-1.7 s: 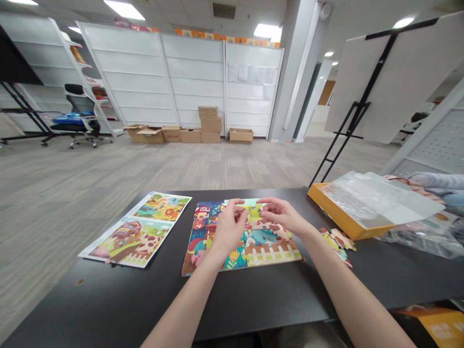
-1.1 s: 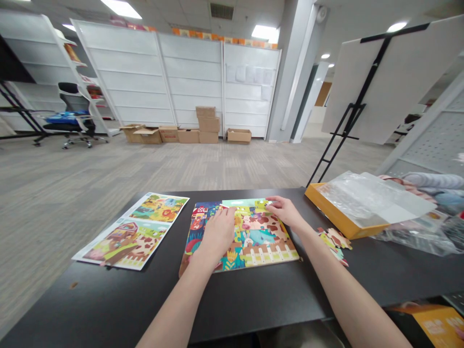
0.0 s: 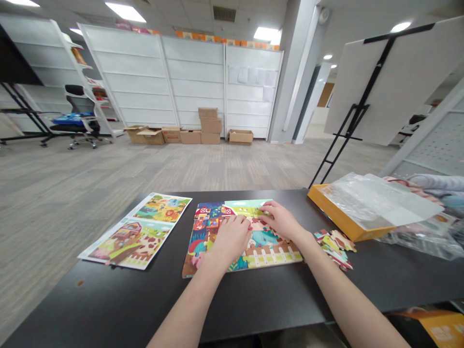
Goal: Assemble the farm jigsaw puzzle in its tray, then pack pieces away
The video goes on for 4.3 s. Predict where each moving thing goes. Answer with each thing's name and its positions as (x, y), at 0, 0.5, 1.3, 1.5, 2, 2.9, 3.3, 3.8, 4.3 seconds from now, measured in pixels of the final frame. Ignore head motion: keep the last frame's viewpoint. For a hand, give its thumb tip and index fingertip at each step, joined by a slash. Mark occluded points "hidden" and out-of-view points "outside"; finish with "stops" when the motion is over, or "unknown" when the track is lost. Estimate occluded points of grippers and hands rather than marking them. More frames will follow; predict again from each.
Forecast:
pink spotted cow puzzle piece: (342, 240) (342, 240) (343, 242) (343, 243) (337, 236) (303, 228) stops
red barn wall puzzle piece: hidden hidden hidden hidden hidden hidden (307, 237) (217, 215) (215, 217)
left hand: (250, 230)/(250, 229) (250, 230)/(250, 227) (249, 231)/(250, 229) (249, 232)/(250, 229) (250, 234)/(251, 230) (243, 241)/(244, 237) (229, 233)/(233, 232) (215, 221)/(213, 220) (210, 223)/(209, 215)
right hand: (261, 215)/(258, 213) (261, 217)/(257, 214) (328, 228)/(327, 228) (347, 244)/(352, 250) (332, 238)/(337, 239) unknown

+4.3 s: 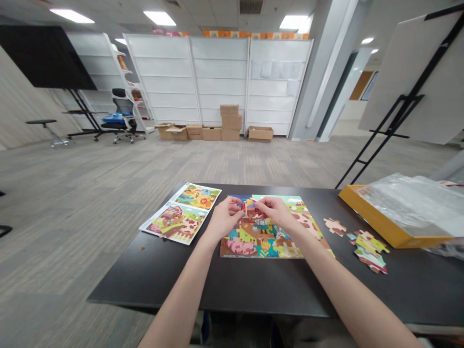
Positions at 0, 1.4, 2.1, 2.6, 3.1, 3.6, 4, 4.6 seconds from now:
red barn wall puzzle piece: (247, 207) (222, 201) (230, 214) stops
left hand: (243, 212)/(241, 205) (222, 203)/(222, 197) (227, 217)/(228, 211) (231, 218)/(230, 216) (240, 221)/(239, 214) (224, 209)/(229, 208) (227, 208)/(233, 205) (229, 204)/(234, 202)
right hand: (254, 203)/(256, 210) (263, 209)/(266, 215) (262, 209)/(266, 215) (261, 209)/(266, 215) (261, 210)/(265, 215) (262, 210)/(264, 214) (256, 215)/(258, 219) (252, 220)/(252, 221)

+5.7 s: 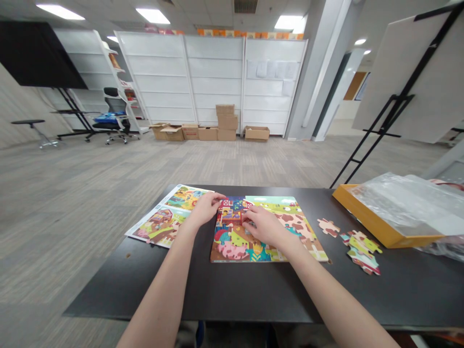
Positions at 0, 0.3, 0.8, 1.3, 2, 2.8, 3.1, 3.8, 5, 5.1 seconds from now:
green and brown path puzzle piece: (159, 238) (159, 238) (159, 238) (159, 238) (166, 234) (174, 230) (219, 230) (261, 244) (258, 248) (258, 248)
left hand: (219, 203)/(225, 200) (220, 206)/(226, 204) (224, 208)/(229, 208) (225, 207)/(229, 208) (176, 220)/(177, 211) (188, 224)/(183, 227) (223, 221)/(227, 219) (255, 236)/(257, 235) (253, 263)/(254, 252) (254, 262)/(252, 254)
right hand: (244, 223)/(245, 224) (245, 223)/(245, 224) (245, 223)/(244, 224) (245, 223)/(244, 224) (245, 223)/(244, 224) (246, 224)/(245, 225) (242, 217)/(241, 221) (265, 237)/(267, 236) (267, 243)/(270, 242) (270, 241)/(274, 240)

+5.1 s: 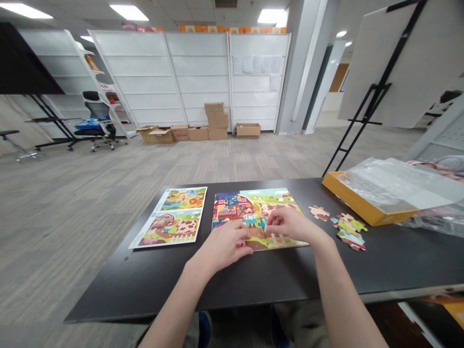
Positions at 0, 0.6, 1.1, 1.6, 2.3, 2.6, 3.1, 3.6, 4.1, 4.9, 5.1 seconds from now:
sky corner puzzle piece: (351, 238) (351, 238) (349, 237) (348, 237) (283, 227) (251, 208) (220, 192) (221, 196) stops
left hand: (251, 251)/(250, 244) (261, 249)/(261, 244) (262, 247)/(262, 242) (264, 242)/(263, 240) (275, 233)/(276, 221) (246, 209)/(246, 202) (219, 190)/(219, 187) (220, 194)/(221, 193) (224, 195)/(222, 196) stops
right hand: (266, 230)/(269, 230) (271, 236)/(272, 232) (317, 223)/(320, 220) (348, 247)/(349, 234) (291, 225)/(294, 228) (268, 213)/(267, 213) (263, 216)/(263, 219) (263, 216)/(262, 220) (280, 208)/(277, 211) (342, 226)/(346, 224) (340, 228)/(344, 223)

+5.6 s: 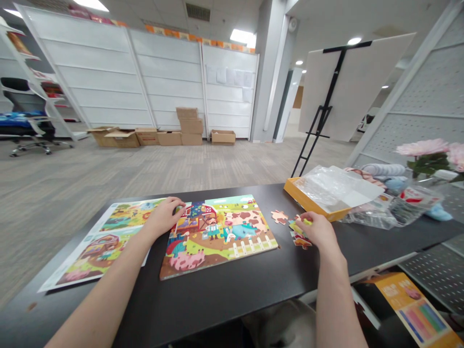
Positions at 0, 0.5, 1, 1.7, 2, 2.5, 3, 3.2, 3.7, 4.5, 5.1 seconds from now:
red barn roof puzzle piece: (302, 243) (300, 241) (307, 238) (301, 227) (260, 219) (226, 214) (196, 199) (197, 202) stops
left hand: (185, 208)/(185, 208) (186, 208)/(186, 208) (185, 206)/(186, 207) (184, 206)/(185, 206) (197, 207)/(200, 207) (184, 227)/(185, 225) (190, 237)/(187, 228) stops
right hand: (298, 221)/(301, 222) (296, 242)/(302, 227) (301, 242)/(309, 232) (298, 224)/(303, 220) (257, 215)/(263, 213) (227, 212)/(233, 208) (203, 199)/(199, 197) (204, 200)/(200, 199) (201, 202)/(199, 203) (202, 207)/(198, 204) (226, 191)/(227, 190)

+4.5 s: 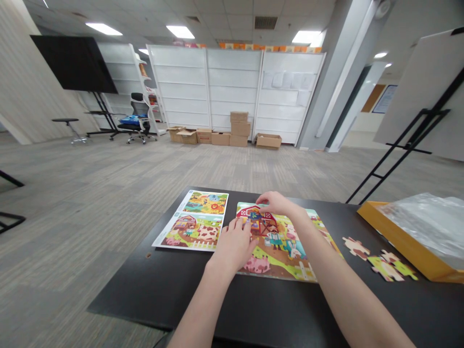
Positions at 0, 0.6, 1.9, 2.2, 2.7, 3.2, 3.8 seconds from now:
pink spotted cow puzzle piece: (356, 248) (356, 248) (306, 231) (320, 240) (316, 246) (312, 248) (312, 247)
left hand: (256, 239)/(251, 225) (257, 238)/(251, 226) (255, 237)/(250, 226) (255, 237)/(251, 225) (254, 236)/(250, 224) (265, 239)/(262, 227) (322, 282)/(318, 262)
right hand: (261, 211)/(257, 207) (295, 201)/(294, 200) (314, 233)/(312, 228) (323, 237)/(318, 235) (321, 243)/(316, 242) (315, 249)/(310, 242) (314, 249)/(309, 241)

